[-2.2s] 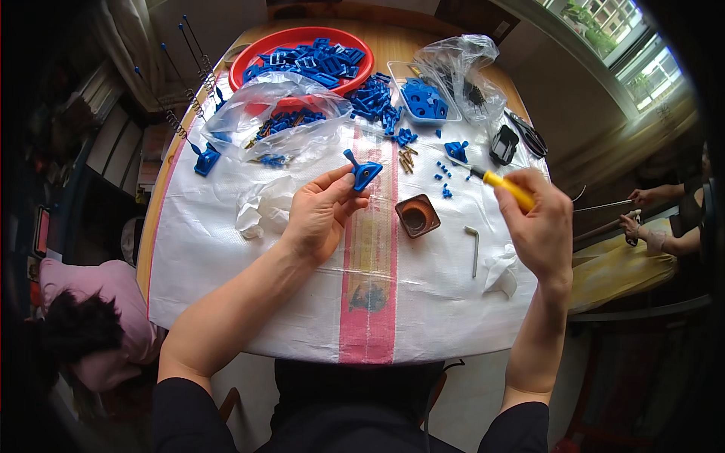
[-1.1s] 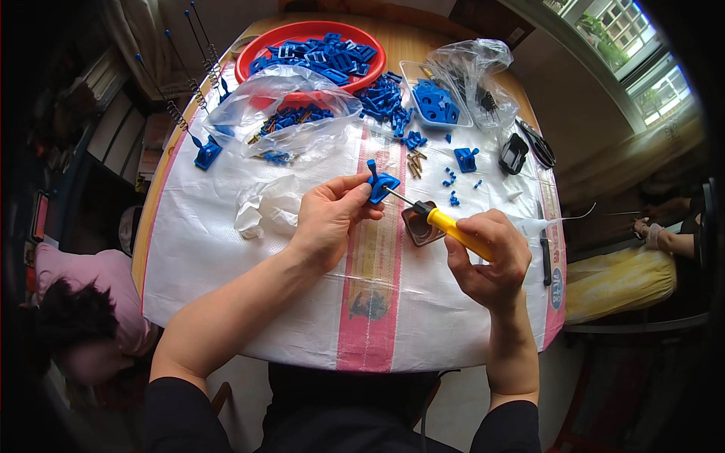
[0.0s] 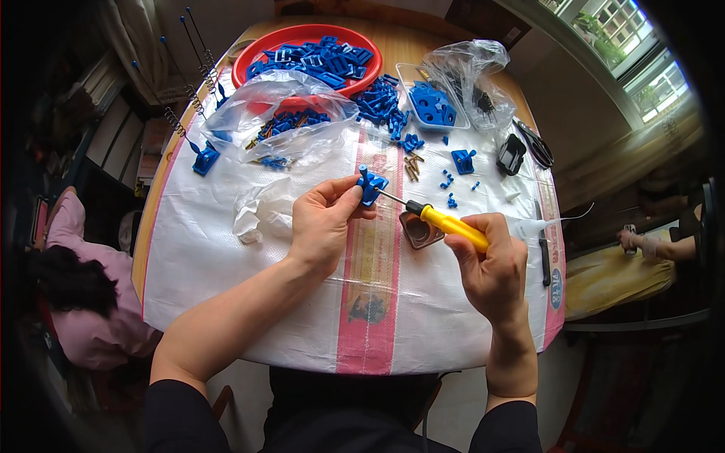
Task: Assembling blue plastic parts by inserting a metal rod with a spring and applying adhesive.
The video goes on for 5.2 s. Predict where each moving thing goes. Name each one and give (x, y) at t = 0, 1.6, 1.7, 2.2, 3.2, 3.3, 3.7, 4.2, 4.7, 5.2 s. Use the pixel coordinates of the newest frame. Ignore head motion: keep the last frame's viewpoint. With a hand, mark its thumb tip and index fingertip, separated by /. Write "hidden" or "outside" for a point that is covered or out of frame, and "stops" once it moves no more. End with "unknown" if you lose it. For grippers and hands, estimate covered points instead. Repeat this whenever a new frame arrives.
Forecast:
left hand: (359, 188)/(364, 179) (355, 186)/(356, 177) (356, 185)/(358, 177) (355, 184)/(357, 175) (356, 185)/(356, 176) (357, 185)/(357, 176) (357, 186)/(357, 176) (360, 188)/(358, 174) (368, 194)/(374, 173) (369, 199)/(376, 179)
right hand: (445, 240)/(469, 223) (441, 234)/(460, 222) (445, 232)/(463, 221) (447, 227)/(464, 213) (457, 209)/(461, 210) (455, 214)/(462, 213) (459, 208)/(461, 213) (450, 212)/(457, 217) (451, 217)/(457, 199) (450, 228)/(455, 221)

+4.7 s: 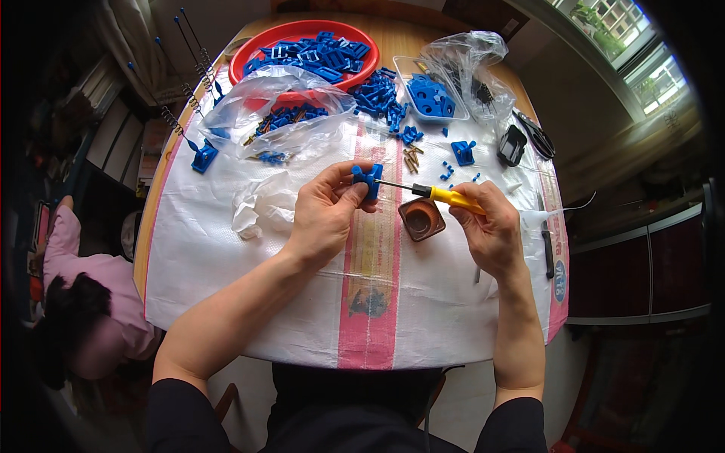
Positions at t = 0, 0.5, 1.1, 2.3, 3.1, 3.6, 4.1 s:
blue plastic base with pivot stem: (368, 181) (370, 185) (372, 188) (379, 195) (395, 212) (399, 215) (366, 180)
yellow-handled screwdriver: (437, 195) (439, 207) (441, 209) (479, 187) (485, 203) stops
left hand: (367, 187)/(372, 166) (368, 192)/(374, 171) (372, 196)/(378, 176) (375, 195)/(377, 183) (393, 221)/(397, 196) (394, 228)/(400, 203) (367, 191)/(369, 171)
right hand: (452, 209)/(457, 190) (450, 220)/(456, 213) (454, 213)/(459, 217) (490, 198)/(494, 192) (415, 233)/(425, 207) (409, 237)/(414, 224) (465, 194)/(484, 171)

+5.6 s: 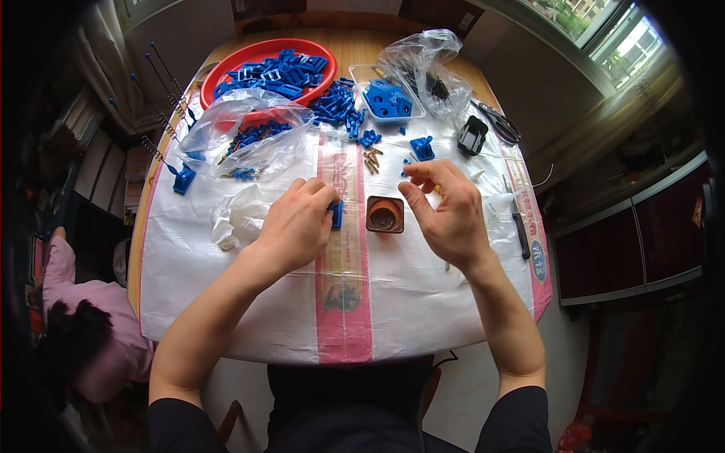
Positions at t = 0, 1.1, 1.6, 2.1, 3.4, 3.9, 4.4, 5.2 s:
blue plastic base with pivot stem: (336, 213) (310, 195) stops
black metal rod with spring coil: hidden (453, 124) (344, 185) (344, 196) (340, 210) (338, 217) (341, 222) (342, 225)
left hand: (326, 213)/(332, 203) (330, 190)/(332, 162) (329, 158)/(346, 152) (330, 181)/(348, 164) (319, 177)/(347, 182) (326, 183)/(346, 199) (333, 189)/(352, 209) (340, 199)/(351, 223)
right hand: (407, 184)/(414, 169) (466, 133)/(458, 140) (378, 213)/(362, 221) (364, 234)/(360, 235) (356, 238)/(346, 257) (349, 245)/(347, 268) (347, 253)/(349, 276) (344, 257)/(347, 279)

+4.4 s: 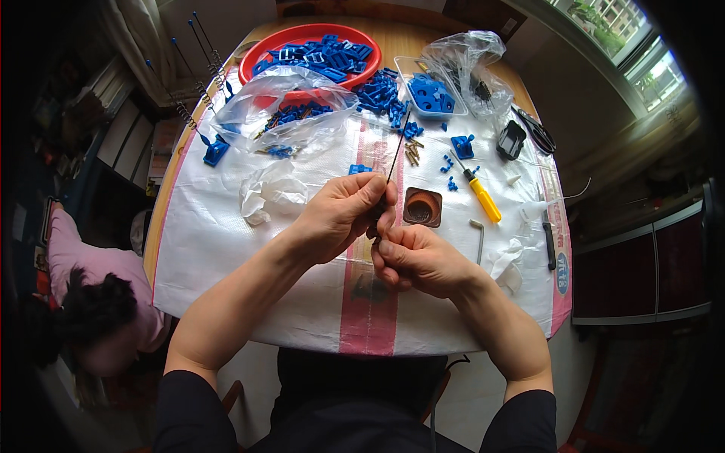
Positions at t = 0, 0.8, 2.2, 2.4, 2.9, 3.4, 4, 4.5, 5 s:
black metal rod with spring coil: (379, 210) (379, 213) (377, 192) (377, 192) (455, 139) (511, 126) (508, 128) (508, 121) (479, 76)
left hand: (376, 175)/(392, 197) (381, 186)/(389, 211) (365, 164)/(385, 156) (367, 166)/(386, 156) (370, 172)/(387, 169) (374, 179)/(387, 179) (372, 176)/(385, 179) (374, 179)/(386, 181) (378, 180)/(390, 182)
right hand: (382, 242)/(381, 265) (378, 246)/(378, 268) (393, 224)/(372, 233) (397, 218)/(372, 226) (443, 182)/(427, 170) (492, 153)/(484, 145) (494, 154)/(486, 145) (504, 146)/(493, 139) (492, 85)/(492, 95)

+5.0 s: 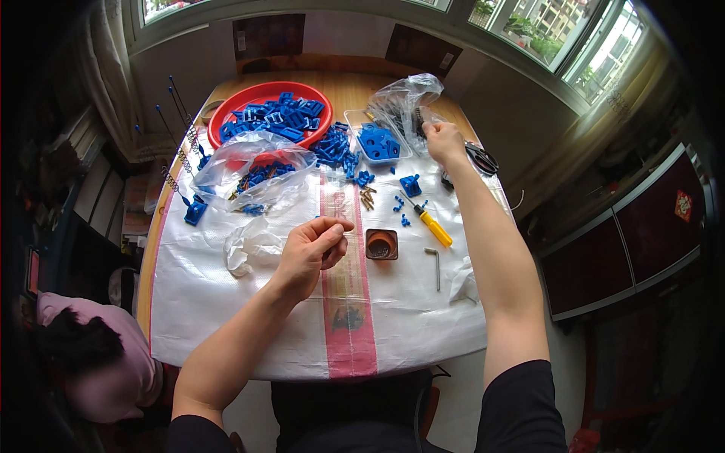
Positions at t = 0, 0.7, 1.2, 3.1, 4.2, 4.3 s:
black metal rod with spring coil: hidden (438, 130) (355, 192) (377, 261) (397, 231) (394, 230)
left hand: (341, 226)/(351, 227) (339, 225)/(349, 225) (330, 212)/(344, 203) (371, 260)/(380, 284) (307, 224)/(318, 195) (313, 223)/(322, 191)
right hand: (433, 124)/(433, 132) (442, 138)/(448, 141) (382, 212)/(383, 223) (393, 226)/(378, 233) (408, 204)/(394, 207) (402, 211)/(388, 215)

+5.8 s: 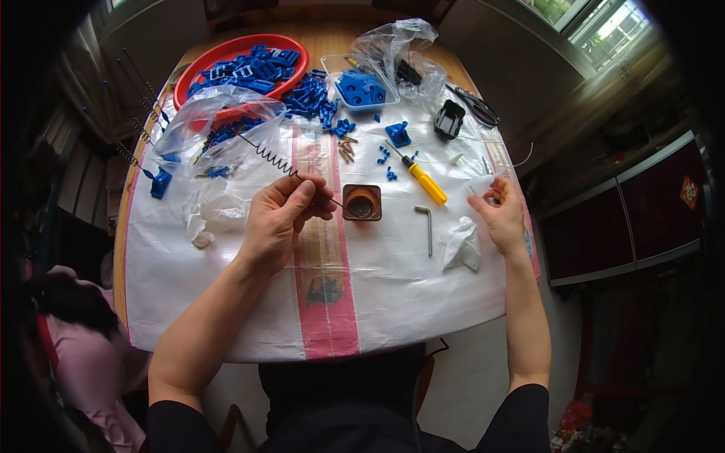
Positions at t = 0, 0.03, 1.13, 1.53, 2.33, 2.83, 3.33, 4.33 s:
black metal rod with spring coil: (275, 160) (276, 159) (270, 161) (274, 158) (266, 142) (287, 158) (288, 152) (282, 152)
white glue bottle with thin nozzle: (483, 186) (484, 186) (463, 243) (466, 250) (472, 237) (481, 247) (485, 247) (477, 251)
left hand: (308, 184)/(318, 181) (308, 183)/(319, 181) (315, 185)/(330, 183) (316, 186)/(331, 185) (315, 163)/(328, 162) (332, 185)/(344, 184) (329, 177)/(343, 178) (326, 174)/(338, 174)
right hand: (472, 200)/(491, 180) (473, 197)/(489, 181) (456, 253)/(465, 235) (458, 259)/(470, 246) (467, 246)/(481, 234) (475, 255)/(491, 241) (476, 257)/(491, 243) (467, 259)/(482, 246)

